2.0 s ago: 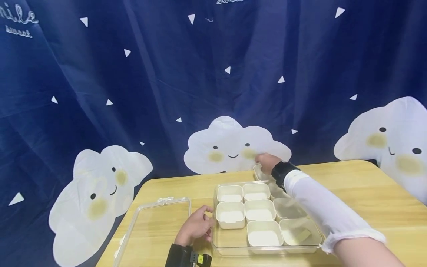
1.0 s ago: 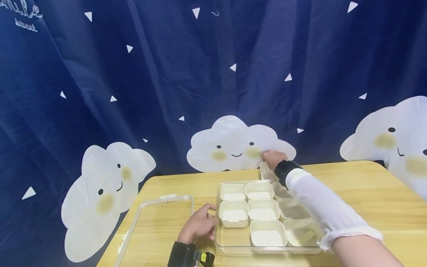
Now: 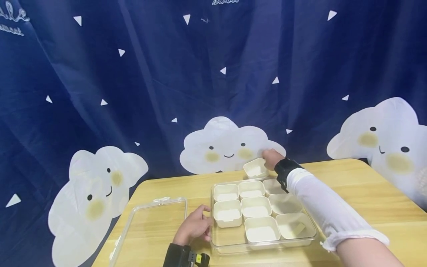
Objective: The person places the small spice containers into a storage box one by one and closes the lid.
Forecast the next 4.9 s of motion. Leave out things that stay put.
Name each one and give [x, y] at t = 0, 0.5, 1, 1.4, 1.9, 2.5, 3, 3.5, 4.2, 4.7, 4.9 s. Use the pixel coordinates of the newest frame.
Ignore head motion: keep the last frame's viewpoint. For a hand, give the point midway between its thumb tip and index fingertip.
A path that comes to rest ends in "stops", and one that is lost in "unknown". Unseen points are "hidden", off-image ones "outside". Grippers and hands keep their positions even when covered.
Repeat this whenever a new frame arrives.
small white spice container: [256, 168] [255, 169] [255, 169] [256, 168] [256, 167] [255, 169] [252, 174] [251, 178] [246, 184] [241, 190] [240, 193]
right hand: [266, 163] [264, 163] [265, 163] [266, 162] [266, 161] [266, 162] [263, 166] [260, 170] [257, 176] [252, 183] [250, 186]

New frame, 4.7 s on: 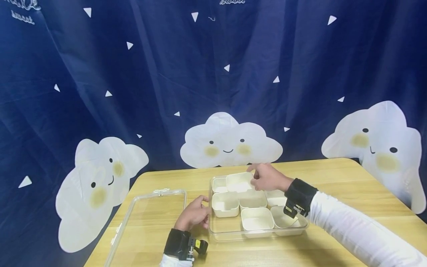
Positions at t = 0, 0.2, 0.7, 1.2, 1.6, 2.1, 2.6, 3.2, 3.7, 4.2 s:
small white spice container: [240, 183] [239, 186] [235, 194] [229, 203] [226, 209] [225, 214] [225, 218] [226, 219] stops
right hand: [250, 177] [249, 179] [244, 187] [240, 195] [236, 201] [234, 207] [235, 211] [234, 213] [234, 214] [228, 212]

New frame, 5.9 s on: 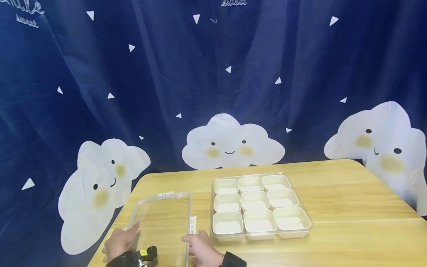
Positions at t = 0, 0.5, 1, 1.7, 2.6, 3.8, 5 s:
clear lid with white latches: [160, 231] [161, 230] [164, 222] [175, 204] [231, 161] [211, 189] [228, 193]
right hand: [188, 239] [185, 238] [184, 239] [198, 208] [259, 178] [248, 216] [278, 172]

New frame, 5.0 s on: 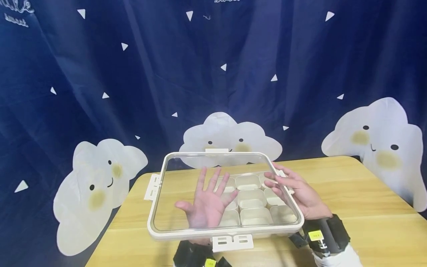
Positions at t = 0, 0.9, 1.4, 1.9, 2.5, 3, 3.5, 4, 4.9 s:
clear lid with white latches: [223, 193] [252, 187] [250, 191] [251, 196] [251, 198] [253, 200] [252, 199] stops
left hand: [191, 184] [189, 177] [196, 185] [200, 190] [202, 191] [205, 193] [202, 192] [199, 194] [207, 197]
right hand: [273, 171] [297, 170] [288, 176] [288, 180] [290, 184] [293, 190] [293, 188] [297, 190] [283, 190]

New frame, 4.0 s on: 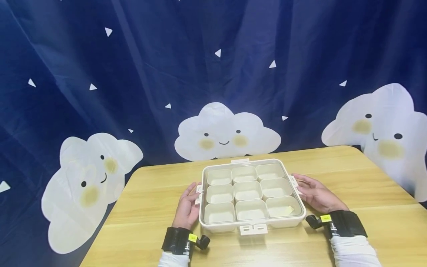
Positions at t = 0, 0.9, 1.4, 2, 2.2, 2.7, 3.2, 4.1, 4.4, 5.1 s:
clear lid with white latches: [250, 192] [249, 191] [248, 191] [246, 192] [246, 191] [245, 191] stops
left hand: [195, 189] [203, 192] [202, 192] [201, 192] [202, 193] [200, 192] [199, 190] [199, 192] [198, 191] [240, 218]
right hand: [295, 184] [282, 184] [286, 185] [288, 185] [288, 185] [285, 186] [287, 184] [280, 188] [281, 183] [245, 213]

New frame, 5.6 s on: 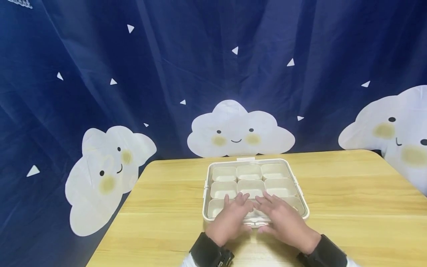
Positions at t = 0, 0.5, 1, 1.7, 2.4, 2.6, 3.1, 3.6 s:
left hand: [251, 222] [251, 219] [254, 221] [235, 202] [217, 199] [216, 199] [217, 205] unknown
right hand: [255, 219] [256, 216] [253, 213] [245, 168] [243, 169] stops

